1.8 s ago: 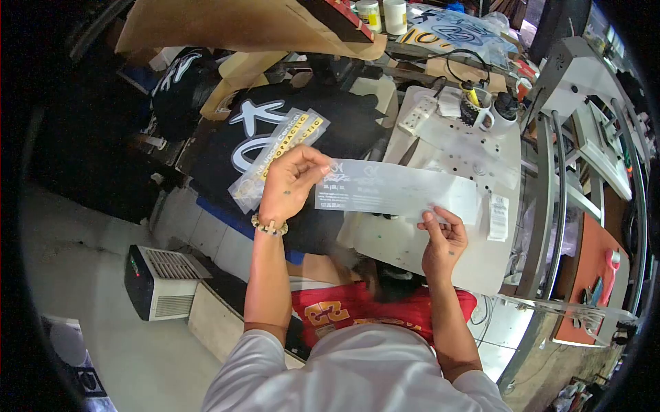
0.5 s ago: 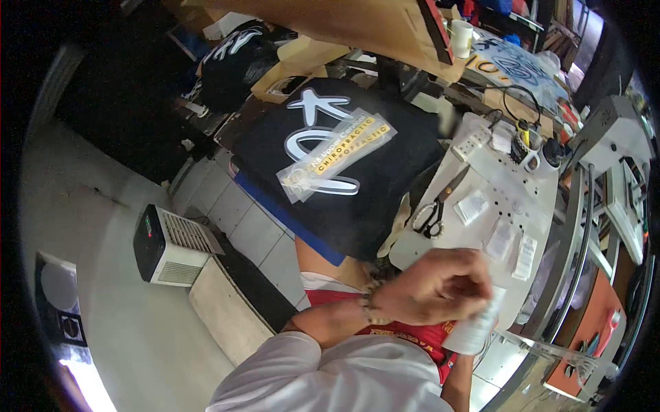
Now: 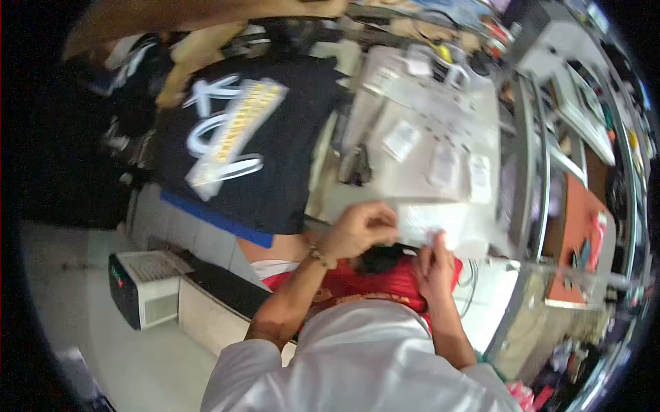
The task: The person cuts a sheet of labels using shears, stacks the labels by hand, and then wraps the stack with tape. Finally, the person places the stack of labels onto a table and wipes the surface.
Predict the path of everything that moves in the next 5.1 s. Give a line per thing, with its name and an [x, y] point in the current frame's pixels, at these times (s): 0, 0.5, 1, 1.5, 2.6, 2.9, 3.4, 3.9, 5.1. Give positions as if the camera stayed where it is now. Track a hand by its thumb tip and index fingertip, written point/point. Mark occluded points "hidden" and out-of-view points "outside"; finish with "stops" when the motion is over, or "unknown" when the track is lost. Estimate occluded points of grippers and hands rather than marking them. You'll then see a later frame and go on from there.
translucent printed label sheet: [438, 225] [446, 224] [455, 224] [456, 220] [460, 209] [460, 209] [460, 208] [457, 210] [456, 213]
large metal shears: [361, 152] [361, 152] [373, 146] [364, 140] [404, 246] [406, 244] [403, 243] [402, 241] [374, 253]
left hand: [396, 230]/[396, 224] [392, 209]/[393, 195] [367, 170]/[360, 157] [360, 171]/[354, 151] [394, 280]/[396, 250] [392, 279]/[397, 243] [392, 279]/[393, 251] [391, 278]/[393, 249] [367, 291]/[367, 262]
right hand: [447, 229]/[433, 264] [426, 240]/[420, 248] [425, 225]/[434, 209] [431, 222]/[442, 206] [434, 212]/[449, 198] [433, 212]/[449, 198] [432, 211]/[447, 197] [425, 214]/[443, 200] [430, 216]/[438, 202]

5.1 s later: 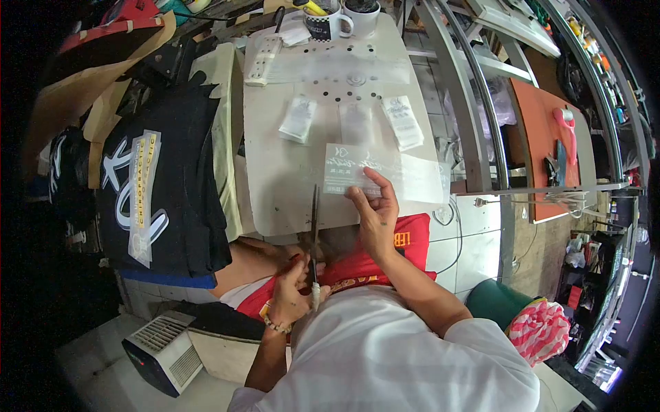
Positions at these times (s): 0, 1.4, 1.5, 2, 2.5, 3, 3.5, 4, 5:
translucent printed label sheet: [384, 173] [369, 177] [370, 177] [377, 188] [376, 182] [360, 173] [359, 174] [359, 172] [364, 184]
large metal shears: [315, 249] [332, 232] [332, 232] [325, 228] [315, 240] [334, 244] [335, 234] [333, 234] [323, 229]
left hand: [327, 287]/[316, 258] [342, 268]/[335, 249] [343, 270]/[335, 250] [338, 264]/[329, 238] [330, 279]/[320, 247] [344, 284]/[331, 254] [345, 273]/[335, 243] [343, 275]/[336, 252] [335, 268]/[326, 239]
right hand: [355, 189]/[360, 169] [341, 193]/[348, 173] [342, 194]/[347, 175] [332, 207]/[338, 185] [355, 193]/[364, 174] [343, 187]/[349, 170] [342, 190]/[348, 173] [341, 190]/[347, 173] [336, 201]/[344, 183]

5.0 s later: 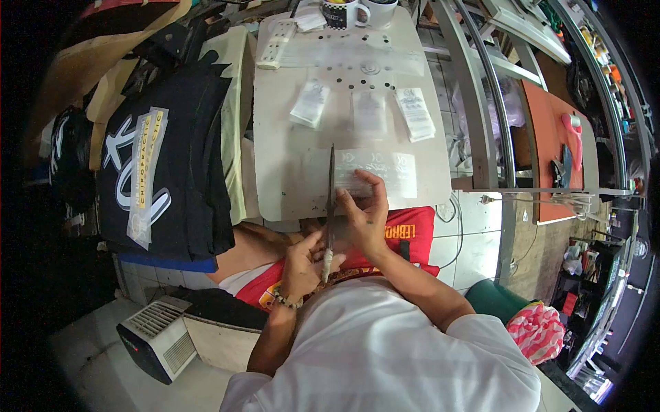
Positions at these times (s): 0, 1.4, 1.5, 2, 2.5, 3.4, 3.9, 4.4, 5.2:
translucent printed label sheet: [374, 172] [357, 160] [357, 160] [354, 163] [362, 169] [350, 152] [348, 153] [347, 154] [353, 167]
large metal shears: [330, 216] [340, 223] [340, 223] [338, 220] [332, 214] [341, 231] [343, 222] [341, 220] [335, 211]
left hand: [341, 256]/[333, 226] [348, 265]/[338, 233] [349, 266]/[339, 234] [349, 259]/[341, 233] [345, 253]/[335, 225] [348, 269]/[336, 238] [351, 261]/[344, 236] [351, 261]/[344, 238] [347, 249]/[339, 221]
right hand: [345, 188]/[354, 170] [351, 177]/[359, 161] [350, 177]/[358, 161] [346, 181]/[354, 164] [339, 189]/[348, 171] [357, 168]/[365, 149] [353, 172]/[361, 152] [353, 176]/[360, 155] [344, 188]/[349, 168]

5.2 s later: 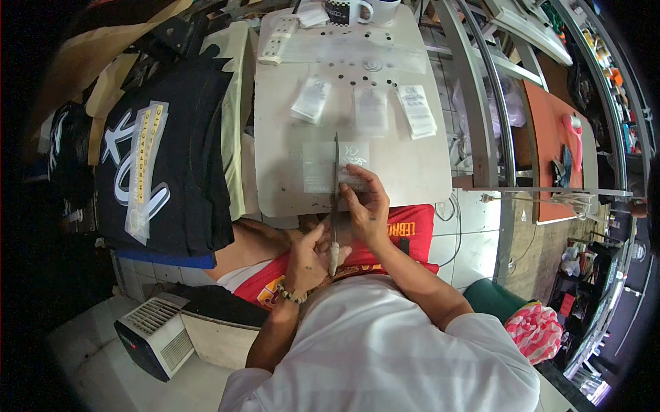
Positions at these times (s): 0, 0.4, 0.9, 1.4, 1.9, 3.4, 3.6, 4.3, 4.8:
translucent printed label sheet: [354, 164] [364, 170] [370, 174] [338, 174] [334, 168] [347, 163] [363, 169] [369, 178] [426, 110]
large metal shears: [335, 208] [341, 211] [169, 245] [133, 200] stops
left hand: [347, 246]/[339, 217] [348, 253]/[345, 226] [189, 262]/[163, 249] [139, 216]/[124, 198] [255, 213]/[235, 193] [345, 179]/[326, 146] [366, 198]/[352, 157] [364, 205]/[365, 168] [361, 184]/[351, 166]
right hand: [345, 184]/[351, 164] [358, 187]/[362, 166] [367, 188]/[368, 170] [331, 184]/[331, 168] [338, 175]/[340, 157] [339, 178]/[345, 170] [377, 161]/[357, 155] [384, 157]/[359, 157] [425, 100]/[431, 97]

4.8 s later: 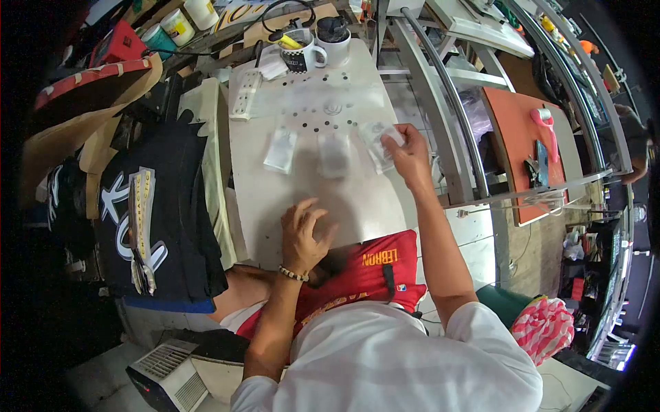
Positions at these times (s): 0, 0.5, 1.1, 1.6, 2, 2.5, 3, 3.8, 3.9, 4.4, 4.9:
stack of white printed labels: [377, 150] [374, 143] [374, 140] [376, 141] [409, 154] [425, 162] [399, 166] [364, 175] [354, 157] [339, 143] [349, 139]
left hand: [334, 223]/[323, 210] [329, 220]/[321, 210] [327, 220]/[323, 209] [329, 221]/[325, 209] [373, 189]/[367, 172] [376, 160]/[377, 143] [383, 166]/[380, 157] [357, 185]/[343, 160] [349, 170]/[335, 146] [338, 156]/[322, 146] [349, 158]/[329, 140]
right hand: [383, 135]/[389, 130] [369, 152]/[393, 135] [366, 153]/[388, 132] [367, 157]/[388, 140] [397, 155]/[412, 145] [428, 162]/[429, 151] [402, 170]/[402, 152] [368, 178]/[360, 171] [360, 166]/[356, 156] [353, 156]/[355, 146] [359, 159]/[356, 149]

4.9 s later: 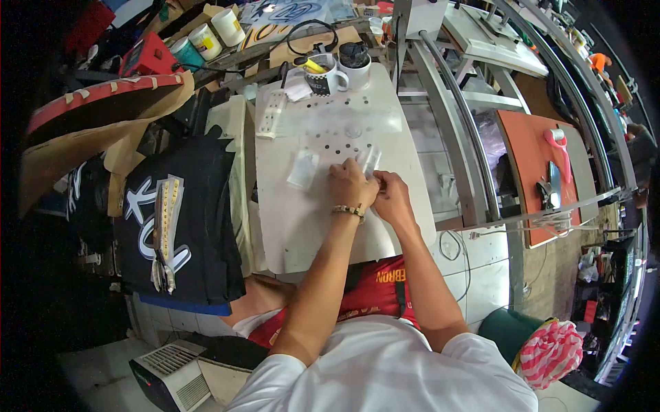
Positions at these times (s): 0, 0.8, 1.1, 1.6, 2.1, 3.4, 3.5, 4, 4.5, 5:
stack of white printed labels: [368, 162] [349, 180] [353, 192] [363, 193] [353, 192] [313, 156] [313, 157] [316, 155] [316, 185] [306, 190]
left hand: [368, 179]/[349, 162] [351, 194]/[343, 176] [339, 197]/[342, 184] [326, 192]/[321, 185] [343, 200]/[339, 194] [317, 171]/[294, 170] [315, 171]/[289, 167] [310, 172]/[289, 160] [313, 192]/[306, 171] [312, 193]/[305, 178]
right hand: [376, 181]/[374, 171] [363, 189]/[366, 180] [360, 195]/[363, 181] [372, 189]/[358, 177] [361, 190]/[351, 178] [320, 176]/[324, 159] [320, 177]/[324, 157] [320, 176]/[328, 157] [330, 190]/[329, 153] [330, 197]/[310, 170]

